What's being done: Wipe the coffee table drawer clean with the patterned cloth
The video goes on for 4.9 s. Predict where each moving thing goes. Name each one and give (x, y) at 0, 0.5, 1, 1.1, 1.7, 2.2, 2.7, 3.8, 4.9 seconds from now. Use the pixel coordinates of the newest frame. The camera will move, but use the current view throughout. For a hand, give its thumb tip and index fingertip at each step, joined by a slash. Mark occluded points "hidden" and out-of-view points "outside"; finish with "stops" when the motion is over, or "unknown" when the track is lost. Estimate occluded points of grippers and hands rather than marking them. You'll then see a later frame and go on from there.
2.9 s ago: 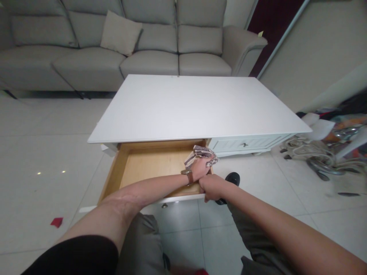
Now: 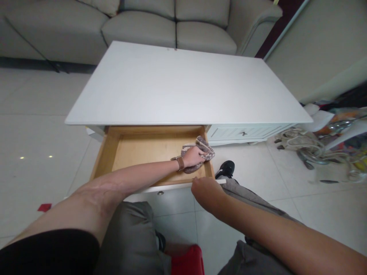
brown patterned cloth: (199, 154) (192, 159) (200, 156) (200, 157) (193, 162) (164, 156) (138, 144) (112, 146) (111, 153)
left hand: (204, 160)/(208, 155) (197, 154)/(199, 155) (205, 159)/(214, 150) (205, 164)/(215, 158) (195, 162)/(202, 163) (162, 172)/(173, 154) (141, 158)/(146, 142) (112, 147)/(120, 148) (107, 157)/(118, 154)

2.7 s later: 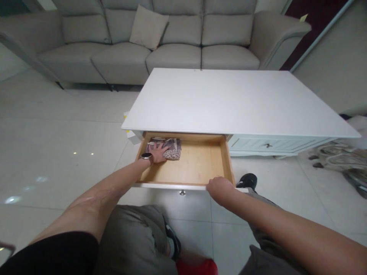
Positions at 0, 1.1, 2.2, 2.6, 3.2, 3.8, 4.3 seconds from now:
brown patterned cloth: (165, 148) (147, 147) (146, 153) (149, 145) (144, 163) (148, 143) (144, 163)
left hand: (166, 160)/(171, 147) (147, 148)/(152, 149) (143, 156)/(150, 155) (153, 149)/(157, 150) (147, 169)/(149, 168) (153, 146)/(155, 147) (147, 169)/(149, 169)
right hand: (213, 191)/(212, 192) (215, 186)/(211, 188) (198, 193)/(183, 187) stops

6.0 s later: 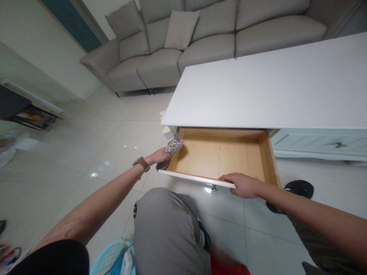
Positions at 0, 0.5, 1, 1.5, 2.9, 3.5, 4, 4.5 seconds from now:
brown patterned cloth: (171, 151) (173, 142) (167, 143) (159, 135) (213, 144) (243, 151) (194, 145) (206, 143)
left hand: (170, 158)/(173, 155) (174, 144)/(177, 138) (166, 144)/(168, 139) (155, 136)/(153, 127) (224, 157)/(219, 143) (251, 166)/(253, 154) (200, 155)/(198, 143) (218, 154)/(211, 140)
right hand: (234, 191)/(219, 185) (234, 191)/(219, 185) (233, 191)/(219, 184) (233, 191)/(219, 185) (233, 191)/(220, 184) (232, 191)/(224, 184) (232, 191)/(223, 184) (235, 190)/(231, 182)

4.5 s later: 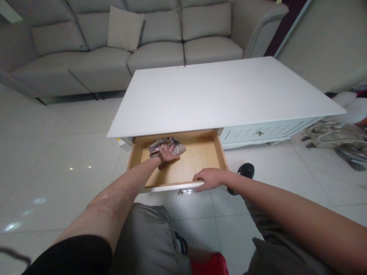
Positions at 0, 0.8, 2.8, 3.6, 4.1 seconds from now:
brown patterned cloth: (167, 149) (196, 158) (173, 170) (163, 164) (198, 159)
left hand: (181, 157)/(173, 145) (202, 174)/(206, 159) (156, 187)/(156, 188) (149, 190)/(152, 190) (148, 190)/(155, 191)
right hand: (196, 190)/(194, 183) (221, 161)/(216, 145) (216, 164)/(215, 152) (161, 184)/(155, 165) (210, 158)/(199, 157)

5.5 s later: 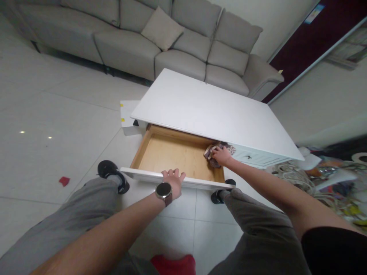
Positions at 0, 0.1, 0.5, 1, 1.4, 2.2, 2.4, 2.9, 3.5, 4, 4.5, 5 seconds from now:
brown patterned cloth: (218, 154) (219, 152) (217, 165) (217, 149) (217, 169) (216, 150) (215, 160) (218, 153) (215, 156) (217, 162) (202, 169) (181, 179)
left hand: (177, 194)/(183, 177) (177, 194)/(183, 177) (177, 194)/(183, 177) (178, 192)/(184, 177) (177, 191)/(183, 176) (177, 185)/(184, 173) (178, 185)/(185, 173) (176, 189)/(184, 174) (177, 183)/(185, 173) (176, 185)/(184, 173) (177, 182)/(184, 173) (173, 184)/(172, 175)
right hand: (216, 162)/(212, 163) (217, 159)/(213, 159) (226, 174)/(216, 166) (219, 155)/(216, 147) (225, 177)/(217, 170) (220, 156)/(215, 147) (220, 167)/(214, 161) (214, 156)/(212, 155) (211, 162)/(209, 157) (226, 169)/(218, 161) unknown

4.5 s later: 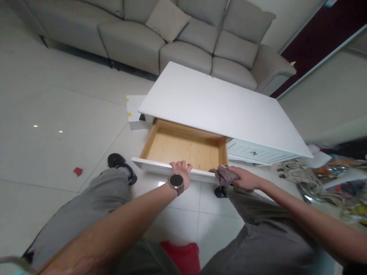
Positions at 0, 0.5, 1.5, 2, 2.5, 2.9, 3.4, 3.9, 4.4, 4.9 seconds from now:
brown patterned cloth: (208, 163) (188, 171) (151, 157) (196, 165) (187, 163) (158, 159) (220, 171) (222, 171) (224, 171) (169, 158)
left hand: (183, 174)/(189, 166) (179, 176)/(179, 167) (189, 190)/(186, 184) (196, 196)/(194, 186) (199, 194)/(196, 186) (202, 193)/(196, 186) (201, 195)/(196, 187) (199, 194)/(196, 185) (199, 182)/(197, 176) (200, 209)/(198, 210)

